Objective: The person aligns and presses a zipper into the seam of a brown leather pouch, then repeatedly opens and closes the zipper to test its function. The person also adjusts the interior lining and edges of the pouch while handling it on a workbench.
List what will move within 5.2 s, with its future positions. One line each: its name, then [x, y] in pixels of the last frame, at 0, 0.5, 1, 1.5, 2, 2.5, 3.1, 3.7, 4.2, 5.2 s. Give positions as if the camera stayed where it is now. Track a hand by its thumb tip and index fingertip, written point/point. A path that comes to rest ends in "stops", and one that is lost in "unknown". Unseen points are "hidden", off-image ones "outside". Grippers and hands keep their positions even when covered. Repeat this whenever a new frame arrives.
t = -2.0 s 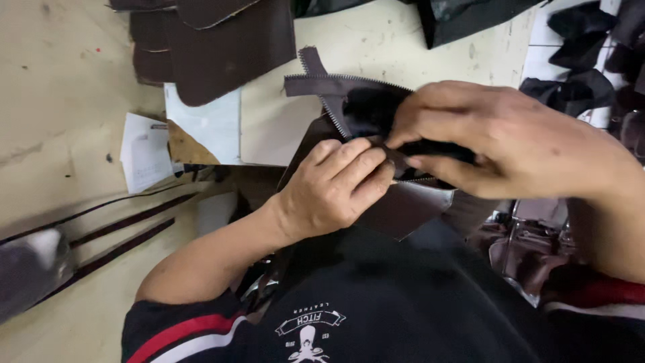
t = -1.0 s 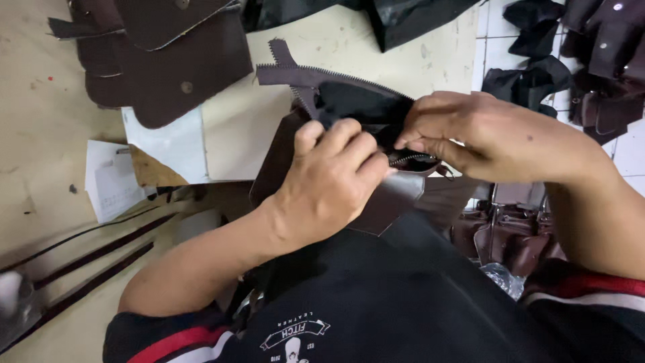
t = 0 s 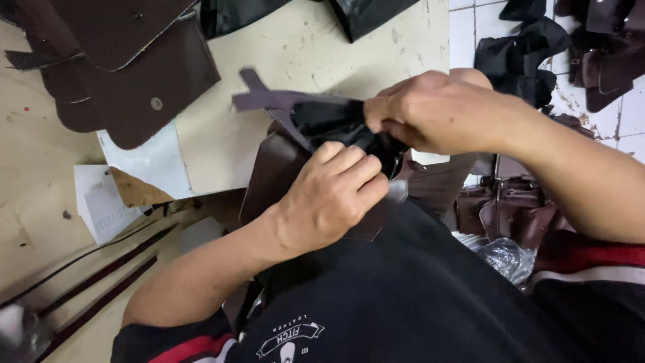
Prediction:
brown leather zipper pouch: [338, 161] [335, 163] [335, 174] [331, 179] [327, 181] [322, 186] [327, 158] [340, 164] [330, 183] [367, 159]
left hand: [371, 173]/[366, 191] [364, 160]/[367, 168] [369, 165]/[360, 155] [359, 148]/[353, 156] [359, 148]/[355, 154] [364, 130]/[347, 147] [337, 113]/[338, 121] [335, 139]/[332, 124] [299, 163]/[293, 132] [301, 145]/[294, 153]
right hand: [388, 124]/[384, 131] [402, 133]/[376, 131] [405, 174]/[391, 156] [404, 174]/[392, 158] [403, 167]/[394, 151] [404, 158]/[397, 149] [397, 117]/[384, 101] [386, 123]/[388, 112] [410, 169]/[396, 149] [427, 135]/[429, 142]

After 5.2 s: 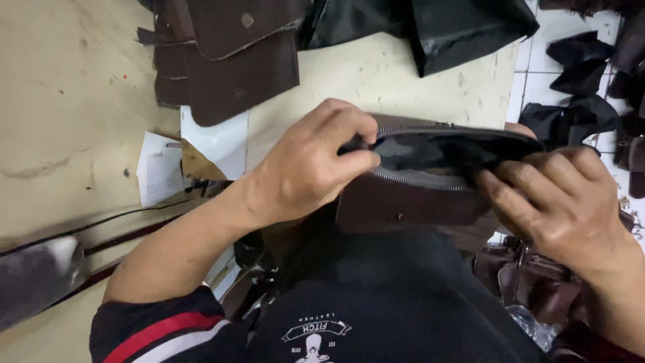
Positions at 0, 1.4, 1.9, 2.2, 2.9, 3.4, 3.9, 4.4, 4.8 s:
brown leather zipper pouch: [423, 176] [407, 148] [412, 151] [418, 146] [422, 147] [422, 149] [426, 146] [426, 132] [422, 136]
left hand: [371, 150]/[364, 156] [347, 144]/[351, 143] [355, 146]/[365, 147] [376, 137]/[388, 149] [376, 148]/[378, 136] [355, 146]/[365, 122] [358, 133]/[373, 126] [355, 127]/[376, 111] [369, 96]/[369, 95]
right hand: [480, 169]/[482, 175] [408, 144]/[409, 131] [406, 124]/[400, 131] [404, 128]/[399, 128] [420, 107]/[416, 103] [436, 137]/[396, 125] [433, 134]/[406, 141] [412, 134]/[415, 127] [415, 103]/[414, 104]

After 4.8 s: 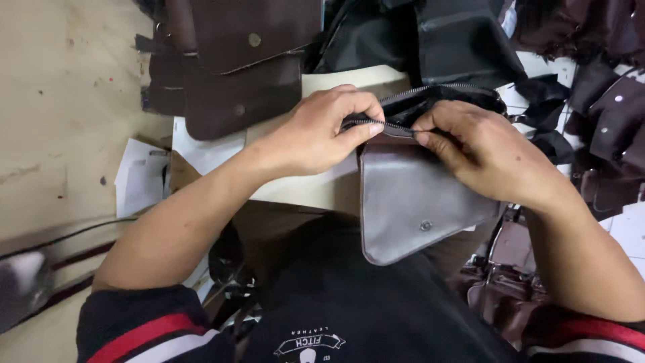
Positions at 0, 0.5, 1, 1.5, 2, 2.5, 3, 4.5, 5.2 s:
brown leather zipper pouch: [425, 169] [406, 172] [397, 178] [401, 181] [418, 180] [427, 180] [433, 181] [427, 198] [434, 198]
left hand: [377, 128]/[376, 126] [364, 118]/[372, 115] [357, 126]/[364, 122] [368, 142]/[362, 126] [372, 131]/[369, 126] [372, 130]/[365, 124] [372, 127]/[367, 124] [361, 178]/[367, 165] [361, 183]/[364, 168]
right hand: [421, 138]/[418, 138] [397, 142]/[393, 135] [384, 140]/[377, 131] [379, 143]/[370, 137] [404, 131]/[402, 129] [437, 124]/[432, 127] [462, 145]/[448, 125] [398, 172]/[388, 164] [397, 181]/[381, 169]

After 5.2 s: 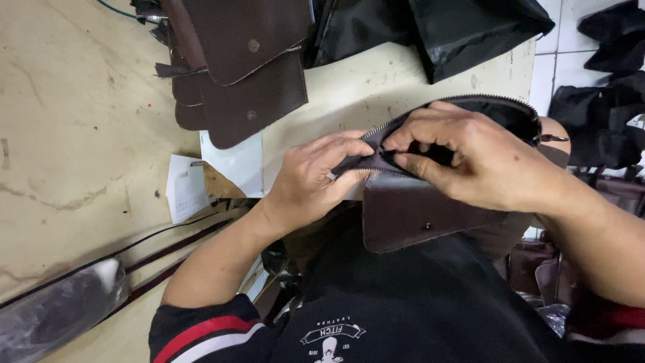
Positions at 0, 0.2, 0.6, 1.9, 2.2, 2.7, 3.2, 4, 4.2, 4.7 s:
brown leather zipper pouch: [443, 176] [441, 174] [442, 171] [456, 172] [457, 174] [456, 172] [455, 173] [439, 162] stops
left hand: [368, 169]/[367, 154] [373, 168]/[370, 150] [376, 168]/[376, 151] [386, 169]/[395, 151] [386, 168]/[393, 150] [391, 166]/[400, 151] [398, 156]/[391, 140] [395, 138]/[407, 126] [395, 136]/[408, 120] [401, 133]/[399, 123]
right hand: [398, 163]/[381, 154] [406, 160]/[387, 153] [407, 155]/[392, 154] [431, 162]/[398, 149] [431, 168]/[405, 150] [435, 169]/[402, 152] [430, 178]/[400, 150] [431, 140]/[409, 129] [427, 131]/[416, 131] [427, 125]/[417, 129]

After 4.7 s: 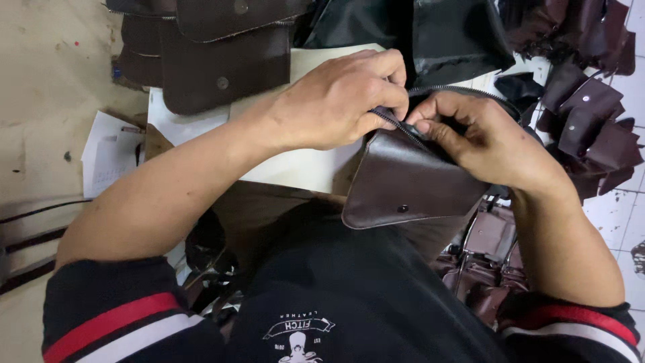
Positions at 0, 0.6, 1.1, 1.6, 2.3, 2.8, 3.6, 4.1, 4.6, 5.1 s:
brown leather zipper pouch: [421, 161] [421, 152] [428, 144] [430, 143] [431, 143] [435, 148] [401, 140] [398, 158] [393, 168] [392, 176]
left hand: [393, 129]/[394, 119] [390, 107]/[384, 105] [392, 99]/[396, 93] [395, 99]/[400, 95] [397, 114]/[399, 103] [399, 132]/[407, 126] [360, 106]/[371, 108] [370, 128]/[367, 121] [370, 122]/[365, 120] [367, 127]/[363, 120]
right hand: [419, 125]/[409, 128] [438, 116]/[433, 112] [428, 131]/[434, 99] [429, 117]/[430, 105] [419, 125]/[419, 111] [422, 142]/[429, 125] [467, 130]/[466, 97] [466, 145]/[469, 118] [458, 150]/[461, 121] [458, 156]/[459, 138]

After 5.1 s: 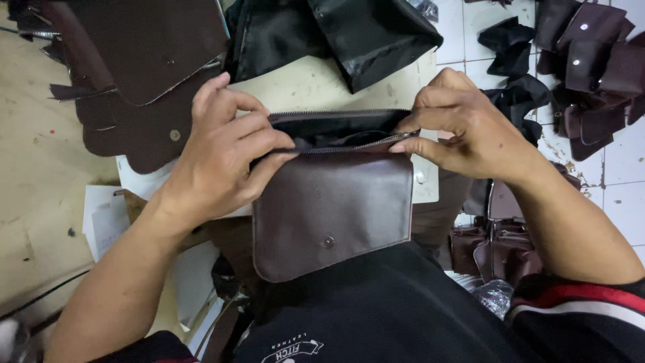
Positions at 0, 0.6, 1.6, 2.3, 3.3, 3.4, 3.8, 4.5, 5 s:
brown leather zipper pouch: [333, 192] [332, 194] [336, 186] [332, 195] [327, 205] [327, 205] [327, 204] [319, 207] [321, 204]
left hand: [294, 151]/[288, 146] [293, 148]/[285, 147] [295, 151]/[289, 151] [292, 155]/[285, 153] [284, 162]/[281, 170] [284, 160]/[279, 172] [282, 161]/[280, 175] [275, 167]/[277, 184] [276, 170]/[302, 183]
right hand: [395, 155]/[393, 135] [400, 164]/[401, 144] [406, 160]/[404, 148] [396, 166]/[398, 150] [387, 168]/[375, 158] [389, 166]/[376, 160] [392, 166]/[375, 163] [377, 167]/[354, 165] [409, 160]/[340, 179]

